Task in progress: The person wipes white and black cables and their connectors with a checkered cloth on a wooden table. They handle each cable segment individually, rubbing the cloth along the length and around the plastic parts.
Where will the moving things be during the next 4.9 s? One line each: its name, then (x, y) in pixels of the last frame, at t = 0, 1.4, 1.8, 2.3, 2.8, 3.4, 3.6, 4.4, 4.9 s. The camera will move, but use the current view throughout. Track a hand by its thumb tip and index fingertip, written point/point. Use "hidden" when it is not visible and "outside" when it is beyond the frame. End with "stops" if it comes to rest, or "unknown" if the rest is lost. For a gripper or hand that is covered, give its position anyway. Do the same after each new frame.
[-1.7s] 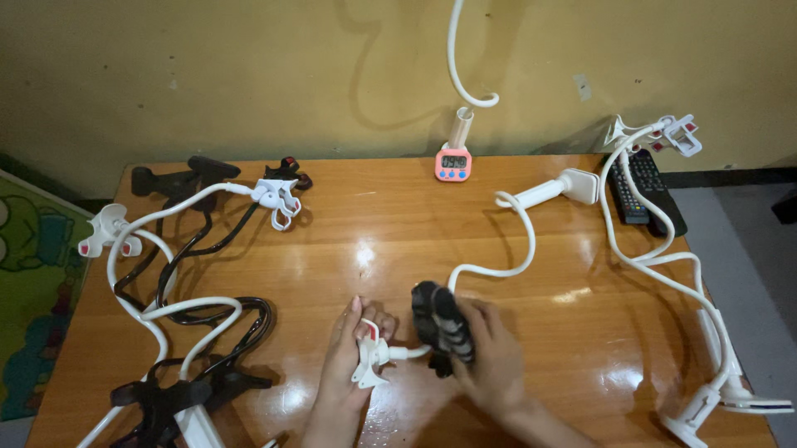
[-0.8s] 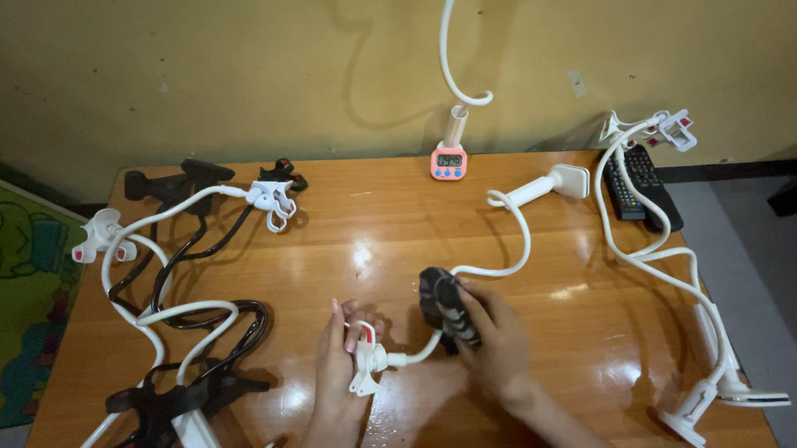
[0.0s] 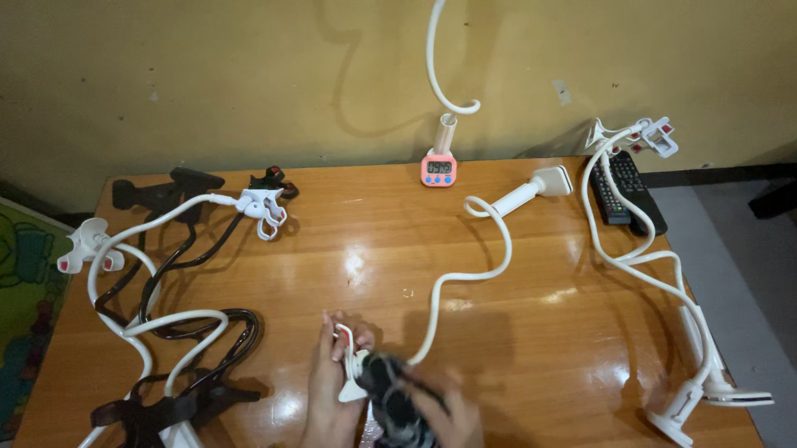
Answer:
white gooseneck phone holder: (488, 275) (488, 265) (490, 264) (489, 267) (488, 268) (486, 275) (497, 281) (492, 283) (493, 290)
dark checkered cloth: (397, 401) (463, 320) (454, 326) (451, 336) (459, 332) (461, 339) (468, 332) (422, 395) (453, 329)
left hand: (321, 314)/(341, 315) (333, 321)/(347, 328) (338, 320)/(349, 329) (341, 320)/(354, 330) (338, 313)/(359, 323) (327, 324)/(351, 340) (330, 323)/(361, 342) (327, 328)/(363, 341) (336, 331)/(368, 344)
right hand: (410, 400)/(403, 378) (480, 325)/(459, 320) (464, 334)/(443, 325) (475, 325)/(449, 322) (487, 319)/(465, 325) (491, 337)/(471, 340) (487, 338)/(468, 339) (472, 368)/(453, 374) (470, 336)/(459, 341)

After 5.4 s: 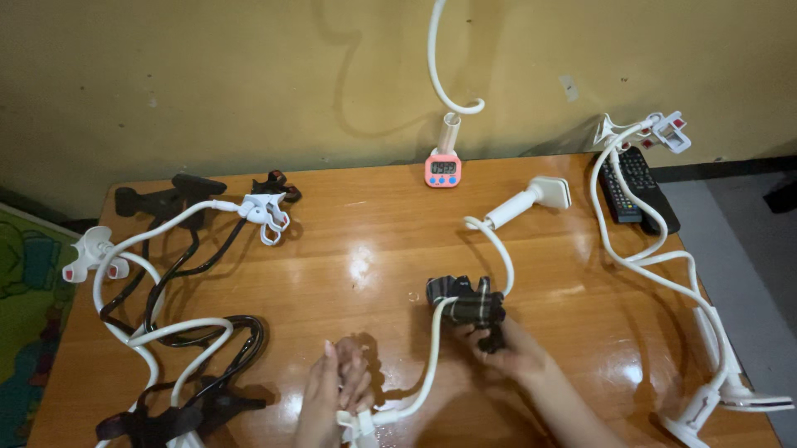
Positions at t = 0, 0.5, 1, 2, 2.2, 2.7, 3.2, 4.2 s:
white gooseneck phone holder: (507, 289) (480, 282) (481, 280) (487, 290) (486, 265) (488, 286) (470, 307) (466, 291)
dark checkered cloth: (467, 306) (411, 399) (447, 349) (438, 321) (476, 304) (459, 316) (440, 255) (457, 332)
left hand: (327, 345)/(358, 362) (321, 328)/(354, 345) (325, 332)/(355, 346) (325, 348)/(354, 366) (320, 350)/(350, 369) (325, 356)/(361, 363) (332, 358)/(359, 377) (334, 352)/(347, 370)
right hand: (484, 305)/(466, 304) (427, 407)/(420, 380) (466, 363)/(473, 337) (454, 347)/(450, 318) (479, 322)/(478, 289) (462, 343)/(458, 309) (461, 267)/(434, 240) (468, 334)/(467, 316)

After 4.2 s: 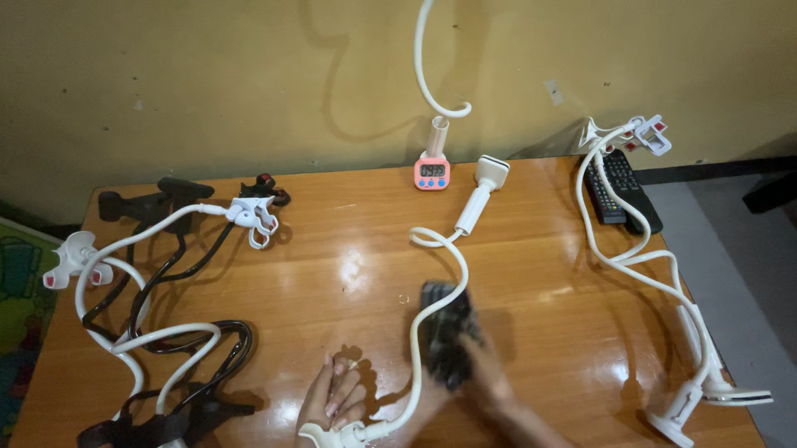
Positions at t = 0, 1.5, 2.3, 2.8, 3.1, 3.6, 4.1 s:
white gooseneck phone holder: (457, 291) (470, 287) (472, 287) (467, 293) (480, 281) (475, 290) (461, 306)
dark checkered cloth: (448, 332) (423, 394) (428, 416) (429, 385) (435, 313) (430, 320) (431, 391)
left hand: (325, 354)/(339, 372) (321, 350)/(353, 364) (331, 349)/(359, 361) (325, 352)/(354, 365) (331, 355)/(356, 368) (325, 353)/(349, 368) (314, 369)/(331, 384)
right hand: (459, 335)/(458, 317) (448, 406)/(434, 383) (455, 417)/(442, 386) (450, 389)/(434, 363) (452, 334)/(445, 305) (442, 357)/(444, 319) (434, 402)/(434, 363)

